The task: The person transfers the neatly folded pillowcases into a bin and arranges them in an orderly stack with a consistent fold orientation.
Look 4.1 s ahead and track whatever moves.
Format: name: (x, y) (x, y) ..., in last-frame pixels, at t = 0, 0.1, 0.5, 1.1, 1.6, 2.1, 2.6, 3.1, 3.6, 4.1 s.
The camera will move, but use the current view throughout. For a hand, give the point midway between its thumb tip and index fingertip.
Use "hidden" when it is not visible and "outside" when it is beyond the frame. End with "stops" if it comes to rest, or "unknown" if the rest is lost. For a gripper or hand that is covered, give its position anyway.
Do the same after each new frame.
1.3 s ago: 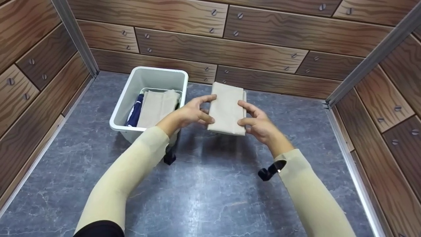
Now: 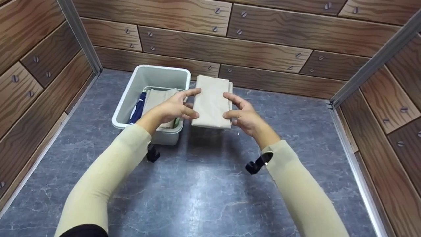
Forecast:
folded beige pillowcase: (212, 102) (211, 102) (207, 101) (198, 99) (191, 100) (187, 100) (181, 99) (176, 99) (173, 97) (172, 98)
left hand: (207, 108) (206, 107) (202, 106) (192, 105) (184, 105) (180, 105) (174, 106) (171, 105) stops
right hand: (229, 109) (228, 109) (224, 108) (216, 107) (208, 107) (205, 107) (199, 106) (196, 106) (191, 105) (190, 106)

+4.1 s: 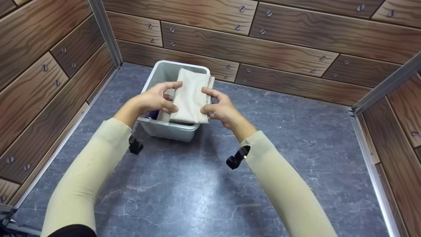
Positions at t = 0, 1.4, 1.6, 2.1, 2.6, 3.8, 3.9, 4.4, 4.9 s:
folded beige pillowcase: (191, 96) (181, 96) (180, 96) (178, 96) (178, 96) (175, 97) (175, 98) (174, 100) (174, 104)
left hand: (188, 102) (179, 100) (178, 100) (176, 100) (177, 100) (174, 101) stops
right hand: (208, 105) (197, 103) (196, 103) stops

